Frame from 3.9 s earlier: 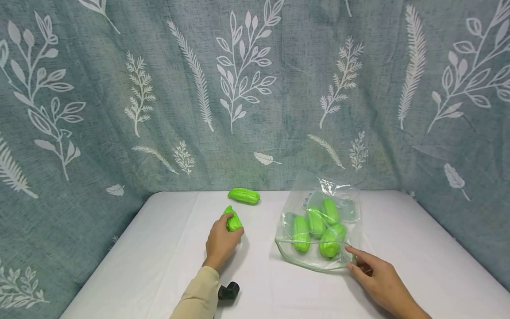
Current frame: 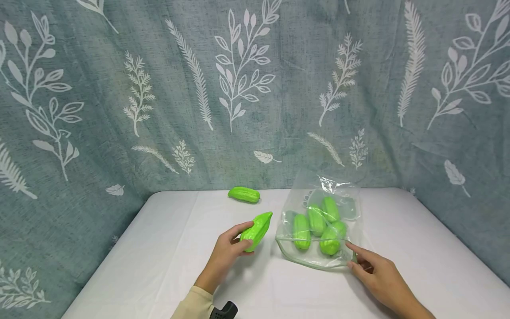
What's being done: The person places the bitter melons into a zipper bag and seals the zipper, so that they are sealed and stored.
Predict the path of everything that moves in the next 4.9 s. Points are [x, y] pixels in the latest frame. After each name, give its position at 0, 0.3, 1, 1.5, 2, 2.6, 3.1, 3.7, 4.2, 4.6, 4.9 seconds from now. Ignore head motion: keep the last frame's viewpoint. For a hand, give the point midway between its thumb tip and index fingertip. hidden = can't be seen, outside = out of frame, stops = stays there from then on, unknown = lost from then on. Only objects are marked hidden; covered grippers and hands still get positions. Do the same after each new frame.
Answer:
green bitter melon: [256, 231] [259, 233] [271, 240] [286, 259] [292, 264] [295, 262] [302, 262] [306, 259] [309, 257] [310, 254] [312, 252]
left hand: [259, 229] [261, 230] [271, 237] [285, 256] [293, 265] [298, 262] [307, 262] [312, 261] [316, 260] [316, 257] [316, 256]

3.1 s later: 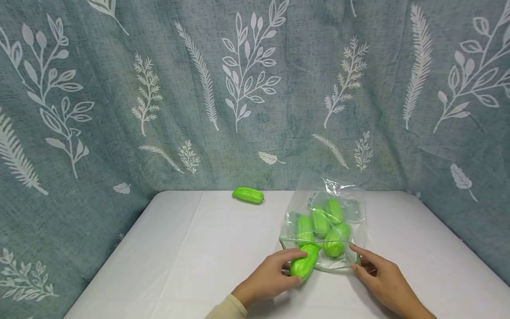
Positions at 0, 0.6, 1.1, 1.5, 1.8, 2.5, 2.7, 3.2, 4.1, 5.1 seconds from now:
green bitter melon: [305, 262] [310, 260] [313, 258] [314, 255] [315, 253] [315, 251] [315, 250] [314, 249] [315, 247] [315, 241]
left hand: [310, 263] [316, 262] [319, 261] [319, 258] [320, 257] [322, 256] [320, 256] [323, 269] [325, 271] [328, 269]

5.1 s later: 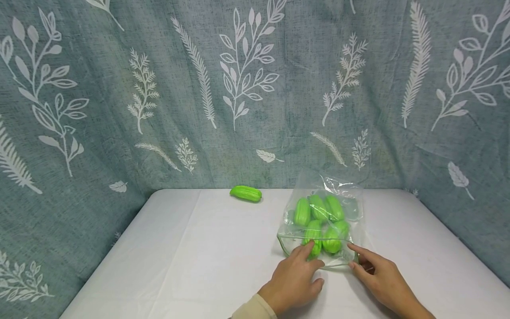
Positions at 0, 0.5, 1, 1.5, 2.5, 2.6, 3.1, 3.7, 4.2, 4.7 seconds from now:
left hand: [326, 268] [327, 273] [328, 275] [327, 271] [328, 267] [325, 266] [292, 238] [268, 224] [265, 217] [262, 211]

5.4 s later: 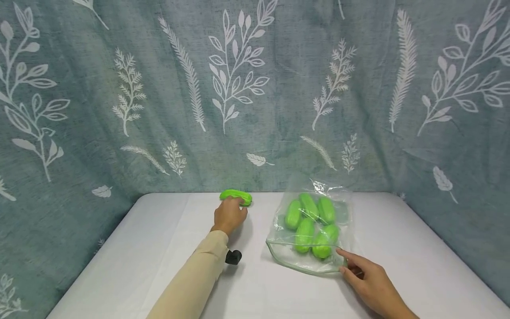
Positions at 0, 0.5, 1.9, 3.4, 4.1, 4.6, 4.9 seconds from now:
green bitter melon: [236, 198] [236, 198] [237, 197] [233, 195] [236, 205] [238, 217] [240, 225]
left hand: [251, 203] [249, 195] [255, 199] [246, 191] [242, 203] [240, 217] [241, 224]

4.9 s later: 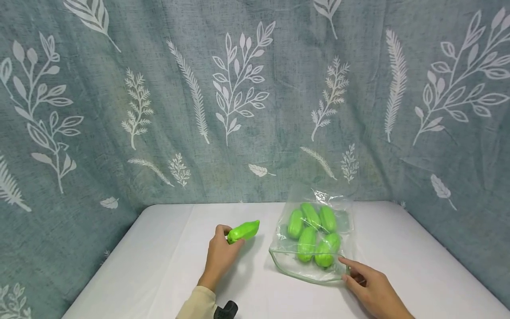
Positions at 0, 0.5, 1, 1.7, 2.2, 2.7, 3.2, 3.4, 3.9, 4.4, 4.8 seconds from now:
green bitter melon: [243, 232] [242, 238] [242, 242] [245, 238] [249, 240] [255, 244] [258, 251] [259, 253] [263, 255] [267, 261] [274, 270]
left hand: [244, 232] [242, 234] [244, 238] [246, 236] [249, 236] [252, 240] [256, 247] [258, 249] [262, 253] [266, 259] [272, 265]

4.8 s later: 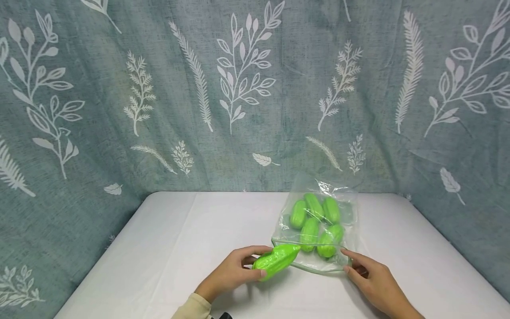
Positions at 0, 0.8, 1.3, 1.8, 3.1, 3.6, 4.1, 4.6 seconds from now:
green bitter melon: [277, 261] [281, 264] [281, 262] [284, 261] [292, 255] [293, 251] stops
left hand: [275, 256] [280, 264] [282, 262] [288, 264] [298, 261] [297, 255] [297, 256] [305, 269]

